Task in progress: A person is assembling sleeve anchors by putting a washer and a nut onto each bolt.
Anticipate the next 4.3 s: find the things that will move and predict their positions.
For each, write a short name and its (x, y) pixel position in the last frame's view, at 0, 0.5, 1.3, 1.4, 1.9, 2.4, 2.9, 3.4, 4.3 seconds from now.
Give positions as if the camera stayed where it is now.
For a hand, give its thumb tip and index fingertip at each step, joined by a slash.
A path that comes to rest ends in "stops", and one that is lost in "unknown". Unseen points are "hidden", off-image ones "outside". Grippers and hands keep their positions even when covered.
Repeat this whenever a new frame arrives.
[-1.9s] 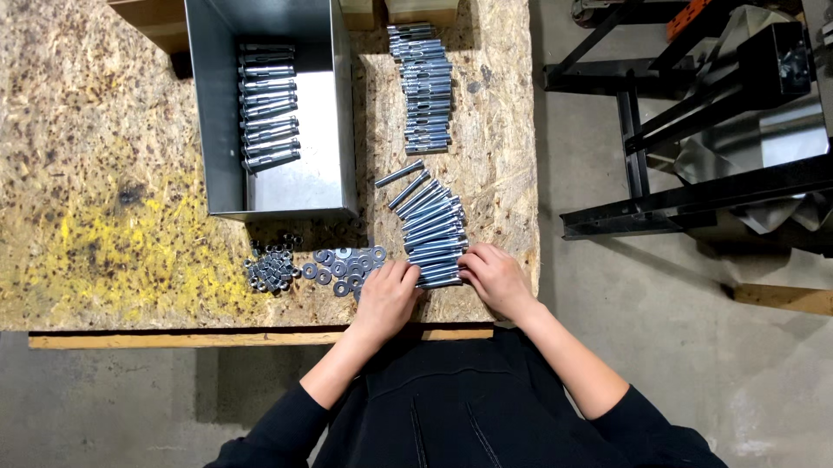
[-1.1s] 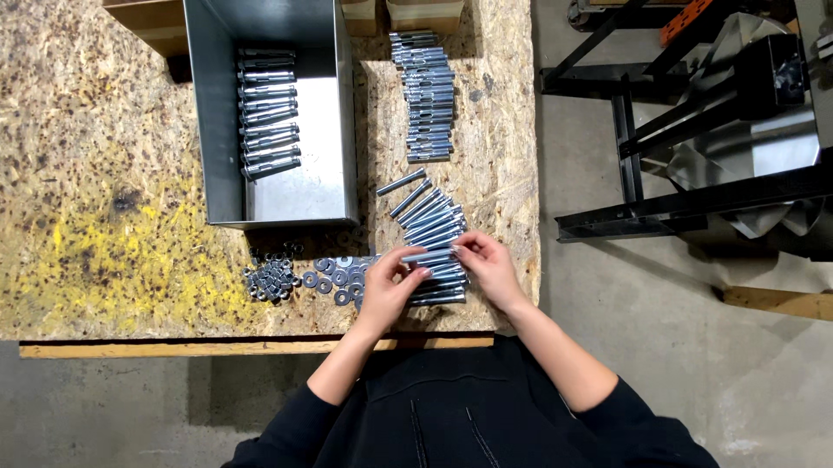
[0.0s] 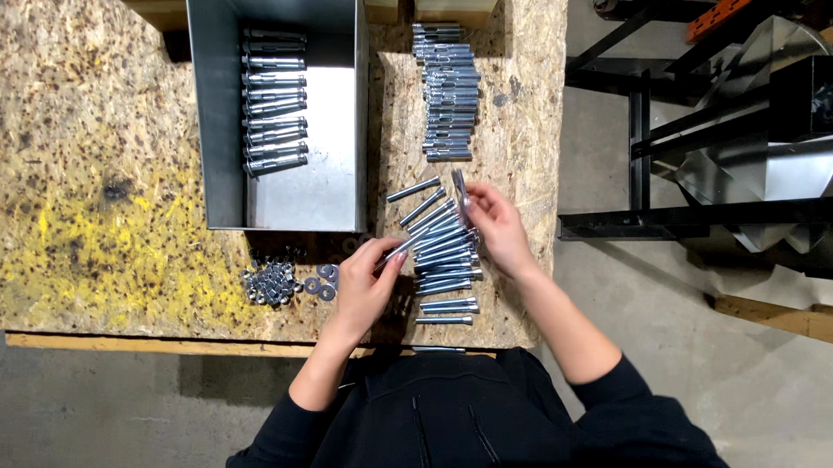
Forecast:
steel anchor bolt: (406, 246) (424, 253) (424, 256) (404, 258) (391, 256) (422, 264) (421, 276) (433, 273) (430, 275)
slotted metal sleeve: (461, 192) (467, 224) (459, 237) (468, 231) (448, 255) (436, 262) (429, 276) stops
left hand: (403, 254)/(405, 243) (415, 262)/(419, 251) (407, 270)/(408, 261) (395, 264)/(398, 259) (371, 260)/(377, 255) (416, 272)/(416, 255) (417, 281)/(416, 271) stops
right hand: (467, 207)/(463, 189) (463, 234)/(462, 220) (452, 247)/(460, 221) (464, 239)/(472, 209) (455, 255)/(441, 242) (441, 263)/(432, 246) (432, 279)/(420, 266) (443, 273)/(436, 257) (435, 284)/(432, 262)

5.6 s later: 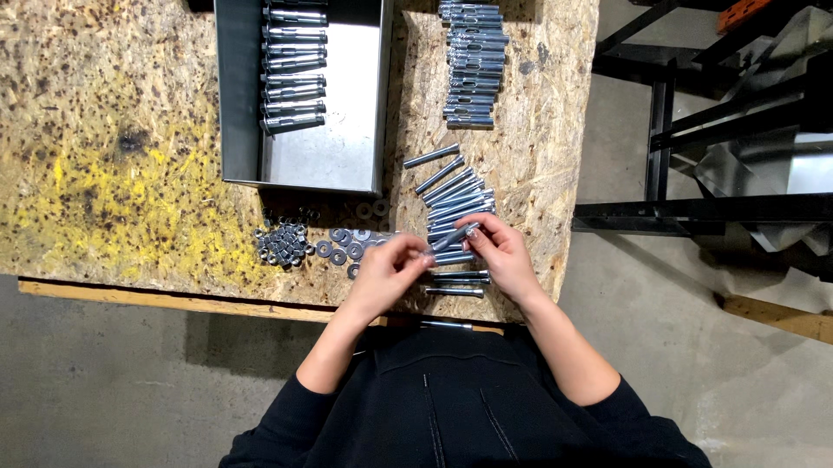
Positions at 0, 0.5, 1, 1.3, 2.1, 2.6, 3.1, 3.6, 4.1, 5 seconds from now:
steel anchor bolt: (445, 242) (445, 250) (429, 226) (441, 227) (448, 222) (437, 225) (445, 248) (426, 250) (411, 258) (409, 256)
slotted metal sleeve: (454, 237) (465, 229) (506, 184) (503, 175) (461, 204) (437, 221) (445, 248) (427, 250) (412, 258) (413, 257)
flat steel washer: hidden hidden hidden hidden hidden hidden hidden (359, 247) (387, 252) (395, 253)
left hand: (431, 265)/(429, 251) (435, 274)/(437, 263) (418, 254)/(422, 242) (430, 257)/(435, 249) (439, 254)/(439, 245) (418, 254)/(393, 265) (380, 278)/(364, 255) (363, 247)/(356, 250) (393, 264)/(392, 257) (362, 255)/(353, 254)
right hand: (469, 229)/(456, 220) (488, 207)/(479, 205) (533, 196)/(531, 192) (505, 205)/(504, 188) (445, 227)/(443, 212) (441, 251)/(433, 237) (461, 263)/(456, 246) (447, 267)/(442, 254) (432, 270)/(425, 259) (434, 266)/(426, 254)

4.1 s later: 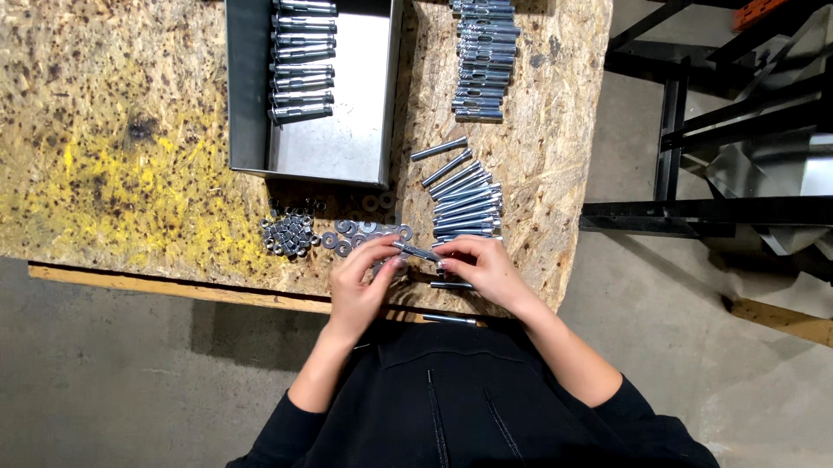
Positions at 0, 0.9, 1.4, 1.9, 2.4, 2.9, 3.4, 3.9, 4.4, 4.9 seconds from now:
steel anchor bolt: (419, 252) (418, 250) (429, 248) (440, 247) (446, 241) (445, 239) (442, 239) (434, 236) (416, 235) (346, 203)
slotted metal sleeve: (420, 252) (422, 251) (433, 248) (442, 247) (449, 241) (447, 239) (445, 239) (437, 237) (419, 235) (347, 202)
flat steel washer: (396, 246) (403, 247) (408, 251) (417, 249) (422, 241) (420, 239) (419, 240) (409, 238) (387, 236) (317, 206)
steel hex nut: hidden (361, 243) (398, 252) (409, 249) (419, 241) (416, 239) (414, 240) (403, 238) (382, 236) (313, 206)
left hand: (402, 258)/(401, 251) (371, 248)/(362, 247) (404, 254)/(394, 247) (405, 243)/(409, 259) (421, 249)/(421, 234) (417, 242)/(415, 230) (415, 247)/(421, 231) (402, 240)/(405, 233) (381, 235)/(392, 247) (311, 208)/(320, 202)
right hand: (440, 265)/(433, 253) (442, 261)/(434, 248) (456, 246)/(445, 240) (466, 239)/(444, 234) (475, 237)/(453, 235) (474, 236)/(451, 233) (470, 235)/(447, 232) (462, 232)/(441, 229) (447, 229)/(428, 225) (378, 196)/(358, 191)

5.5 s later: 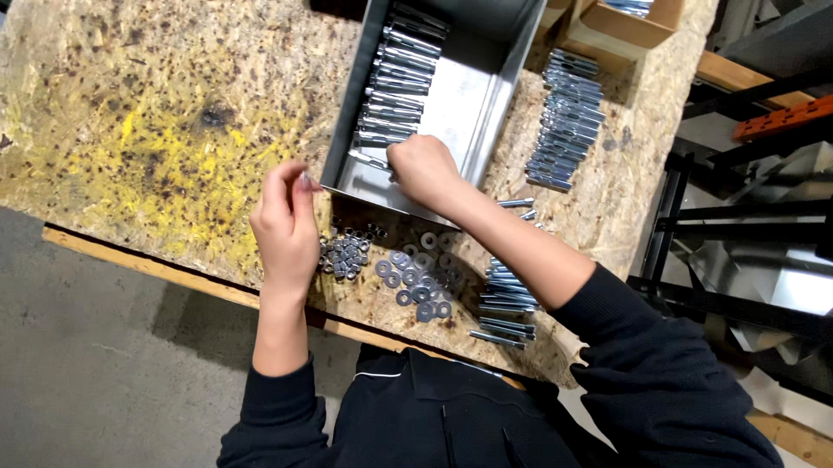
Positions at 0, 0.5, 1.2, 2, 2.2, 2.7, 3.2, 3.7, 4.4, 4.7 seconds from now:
steel anchor bolt: (479, 371) (479, 371) (479, 371) (474, 365) (473, 366) (493, 379) (515, 331) (571, 311) (616, 267) (617, 254)
slotted metal sleeve: (548, 185) (548, 185) (548, 185) (548, 185) (548, 185) (548, 185) (548, 185) (548, 185) (546, 177) (579, 239)
left hand: (302, 178)/(305, 168) (314, 223)/(327, 229) (438, 307)/(440, 306) (464, 338)/(465, 338) (462, 342)/(464, 344) (424, 321)/(424, 311) (413, 305)/(410, 295) (532, 221)/(543, 205) (525, 191)/(525, 183) (561, 252)/(563, 240)
right hand: (396, 174)/(401, 169) (391, 155)/(393, 156) (536, 320)/(533, 314) (503, 379)/(502, 381) (500, 375)/(503, 381) (507, 387)/(514, 380) (517, 360)/(518, 341) (574, 330)/(571, 312) (623, 278)/(619, 270) (634, 261)/(626, 256)

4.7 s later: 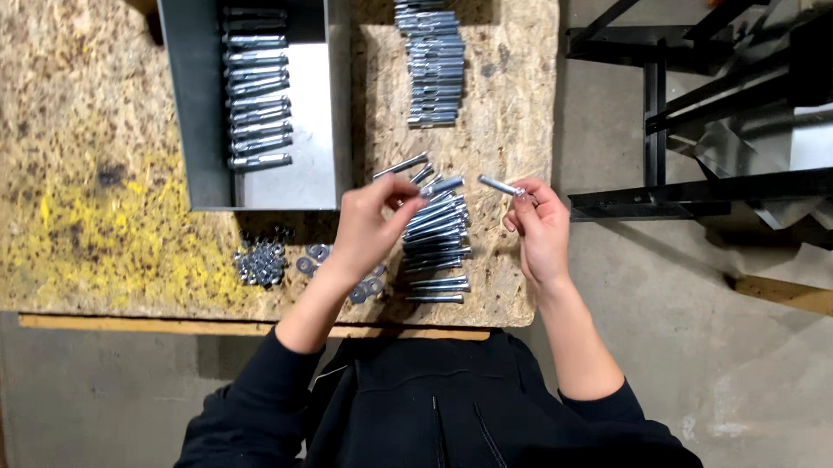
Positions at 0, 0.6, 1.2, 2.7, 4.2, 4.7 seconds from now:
steel anchor bolt: (502, 187) (398, 275) (388, 285) (324, 285) (260, 273) (264, 272)
slotted metal sleeve: (441, 187) (389, 277) (389, 283) (327, 281) (267, 272) (272, 271)
flat steel washer: hidden hidden hidden (309, 278) (239, 268) (252, 269)
steel hex nut: hidden hidden hidden hidden (239, 266) (217, 273)
left hand: (429, 205)/(424, 193) (379, 287)/(375, 276) (351, 302)/(352, 287) (285, 271)/(272, 263) (230, 261)/(245, 275) (216, 277)/(219, 263)
right hand: (519, 189)/(513, 186) (404, 275)/(393, 258) (404, 288)/(398, 281) (338, 288)/(334, 280) (272, 281)/(274, 269) (283, 273)/(274, 272)

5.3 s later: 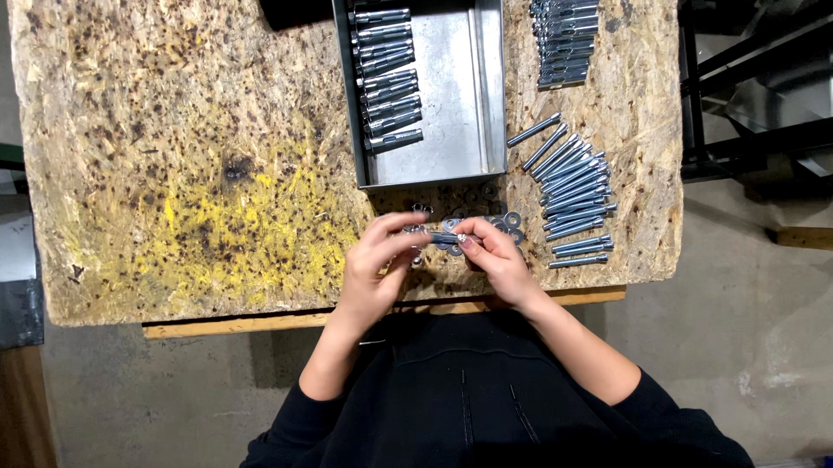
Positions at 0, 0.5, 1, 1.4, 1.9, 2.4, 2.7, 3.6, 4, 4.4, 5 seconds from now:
steel anchor bolt: (442, 238) (436, 239) (431, 241) (423, 246) (398, 166) (395, 165) (395, 164) (403, 158) stops
slotted metal sleeve: (445, 238) (436, 239) (432, 241) (425, 246) (399, 166) (396, 164) (396, 164) (406, 158) stops
flat steel washer: (428, 238) (415, 238) (417, 241) (410, 246) (380, 168) stops
steel hex nut: (423, 238) (410, 238) (411, 241) (405, 246) (375, 170) (377, 170) (376, 169) stops
steel anchor bolt: (578, 261) (578, 261) (578, 261) (578, 261) (578, 261) (578, 261) (578, 261) (578, 261) (578, 261) (587, 268) (673, 194)
left hand: (419, 245)/(433, 236) (408, 239)/(411, 233) (414, 246)/(412, 239) (395, 241)/(406, 235) (339, 207)/(351, 199) (327, 205)/(340, 200) (333, 213)/(347, 209) (530, 208)/(540, 206) (572, 227)/(568, 224) (575, 142)/(576, 124) (551, 111)/(547, 102)
right hand: (461, 238)/(448, 234) (452, 238)/(442, 234) (452, 238)/(440, 251) (433, 237)/(435, 265) (403, 166)/(408, 160) (408, 163)/(416, 161) (412, 158)/(419, 159) (625, 153)/(628, 149) (605, 261)/(608, 256) (604, 266)/(605, 259) (681, 208)/(681, 202)

